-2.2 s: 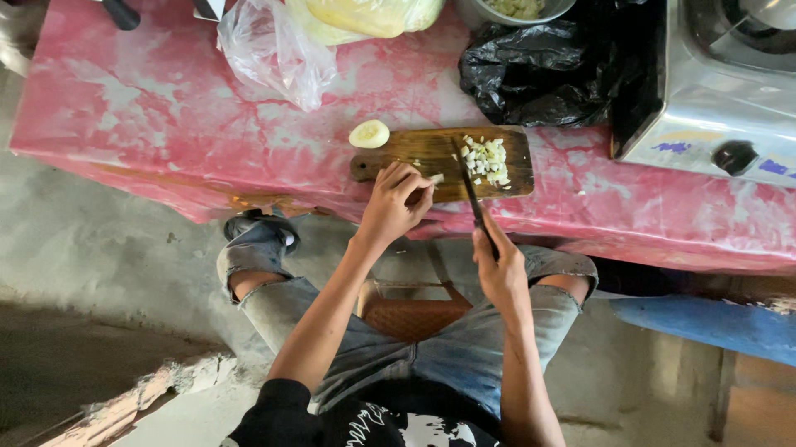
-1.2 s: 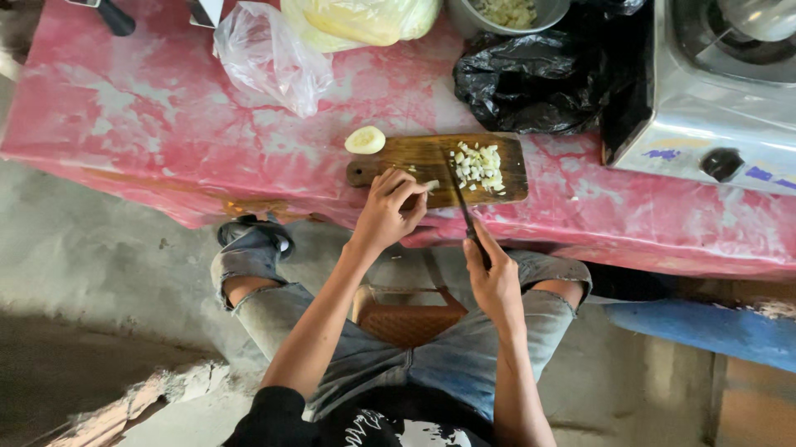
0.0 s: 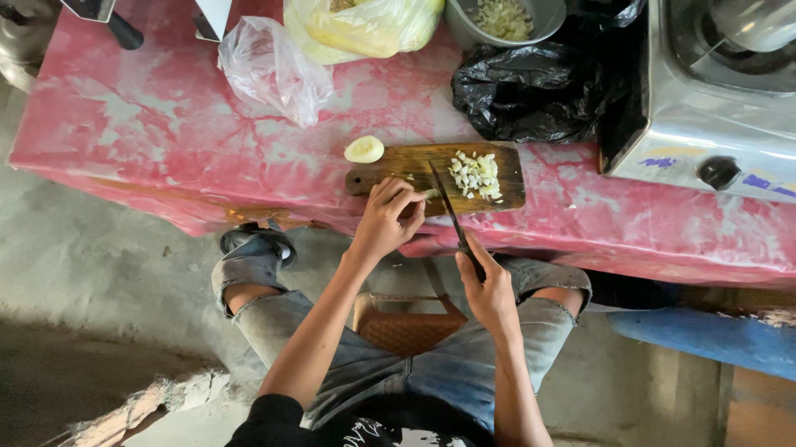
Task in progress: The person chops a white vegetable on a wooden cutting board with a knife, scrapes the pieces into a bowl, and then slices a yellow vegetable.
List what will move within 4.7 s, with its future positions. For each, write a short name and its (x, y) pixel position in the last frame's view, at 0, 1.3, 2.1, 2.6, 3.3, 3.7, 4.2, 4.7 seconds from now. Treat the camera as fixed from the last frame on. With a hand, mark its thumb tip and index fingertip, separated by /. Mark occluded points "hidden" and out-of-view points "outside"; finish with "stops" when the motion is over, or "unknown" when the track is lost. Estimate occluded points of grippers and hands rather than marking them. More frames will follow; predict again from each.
right hand: (458, 255)/(468, 232) (471, 260)/(478, 234) (467, 263)/(475, 237) (466, 266)/(471, 239) (460, 268)/(465, 244) (463, 265)/(462, 252) stops

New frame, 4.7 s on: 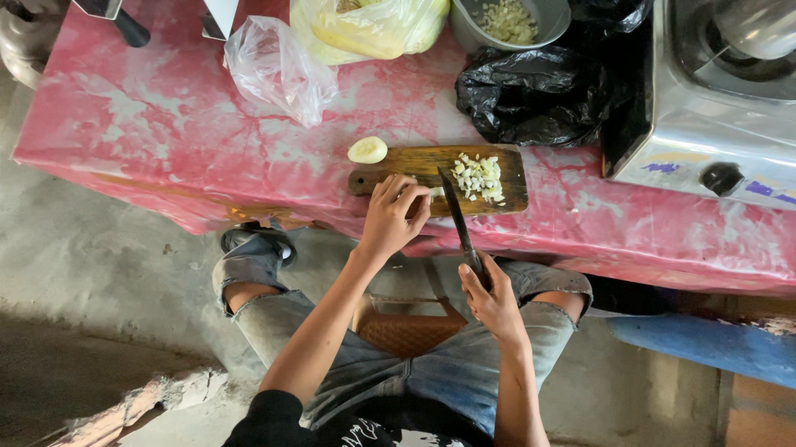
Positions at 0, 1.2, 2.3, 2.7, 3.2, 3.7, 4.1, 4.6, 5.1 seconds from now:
black-handled knife: (460, 227) (461, 227) (470, 224) (478, 220) (470, 224) (464, 231) (458, 221) (455, 220) (450, 216)
right hand: (463, 267)/(461, 254) (458, 267)/(457, 268) (473, 263)/(466, 255) (479, 264)/(484, 235) (475, 271)/(485, 242) (465, 267)/(478, 244) (459, 256)/(471, 232) (457, 252)/(463, 221) (454, 250)/(461, 223)

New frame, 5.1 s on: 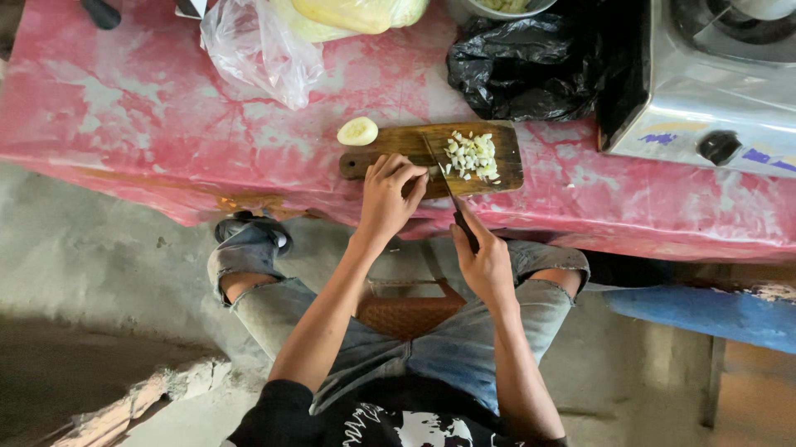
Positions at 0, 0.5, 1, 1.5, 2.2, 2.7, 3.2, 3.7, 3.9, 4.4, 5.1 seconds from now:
black-handled knife: (450, 194) (446, 191) (447, 192) (456, 196) (457, 196) (458, 196) (460, 206) (477, 201) (476, 203) (457, 213) (456, 207)
right hand: (456, 229)/(462, 201) (451, 229)/(457, 203) (453, 229)/(460, 203) (457, 229)/(470, 207) (461, 232)/(468, 205) (456, 234)/(461, 213) (449, 249)/(450, 245) (475, 242)/(474, 225) (472, 245)/(473, 228) (460, 253)/(470, 222) (465, 239)/(465, 211)

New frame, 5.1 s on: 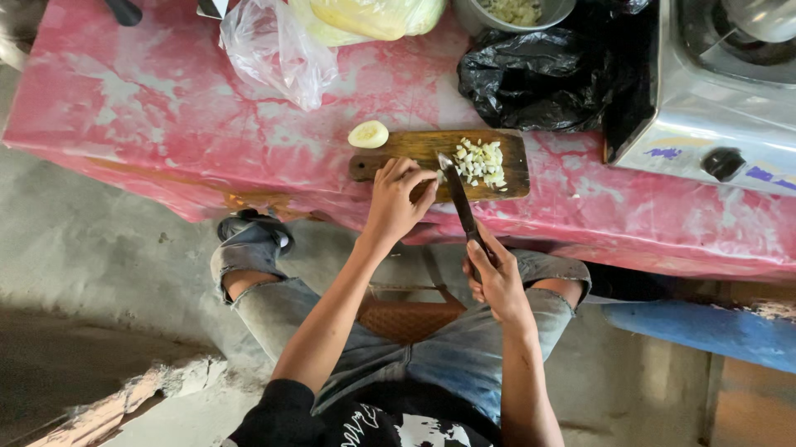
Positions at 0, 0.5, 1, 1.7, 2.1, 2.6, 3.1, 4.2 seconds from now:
right hand: (472, 245)/(472, 217) (466, 250)/(475, 220) (466, 252)/(476, 223) (463, 249)/(473, 221) (465, 249)/(474, 222) (463, 249)/(472, 221) (462, 251)/(471, 225) (466, 255)/(470, 235)

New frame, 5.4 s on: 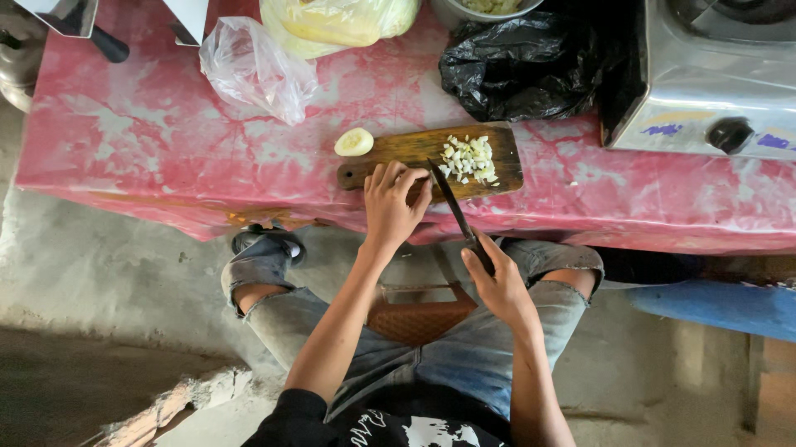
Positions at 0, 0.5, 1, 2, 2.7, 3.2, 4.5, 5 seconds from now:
right hand: (464, 252)/(469, 225) (463, 253)/(462, 233) (473, 243)/(478, 224) (469, 253)/(476, 229) (463, 243)/(475, 221) (475, 235)/(464, 222) (472, 238)/(460, 227) (470, 244)/(477, 220)

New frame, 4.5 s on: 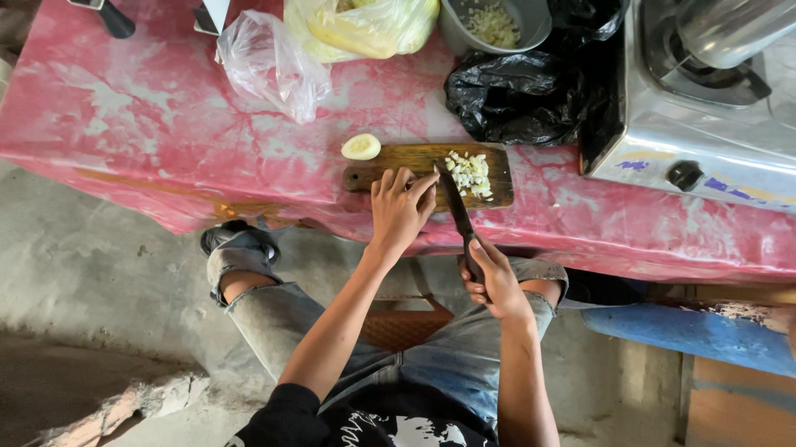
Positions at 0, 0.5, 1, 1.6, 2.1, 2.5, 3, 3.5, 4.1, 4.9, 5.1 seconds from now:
black-handled knife: (463, 222) (467, 218) (451, 226) (481, 215) (526, 206) (523, 203) (528, 194) (526, 11) (555, 31) (587, 12) outside
wooden cutting board: (434, 176) (434, 176) (434, 176) (434, 176) (438, 188) (441, 190) (445, 168) outside outside outside outside
pile of chopped white vegetable: (469, 174) (469, 174) (469, 174) (469, 174) (471, 180) (481, 178) (490, 154) outside (556, 15) (556, 14) hidden
left hand: (431, 188)/(436, 176) (434, 192)/(439, 181) (417, 181)/(416, 162) (365, 170)/(350, 151) (376, 212)/(362, 176) (391, 214)/(373, 191) (374, 173)/(364, 166) outside outside outside outside
right hand: (474, 242)/(460, 232) (470, 248)/(476, 227) (456, 260)/(460, 237) (486, 253)/(484, 235) (521, 239)/(513, 235) (520, 239)/(517, 224) (538, 246)/(538, 219) (543, 78)/(530, 70) (567, 51)/(548, 62) (584, 39)/(589, 19) (568, 34)/(565, 6)

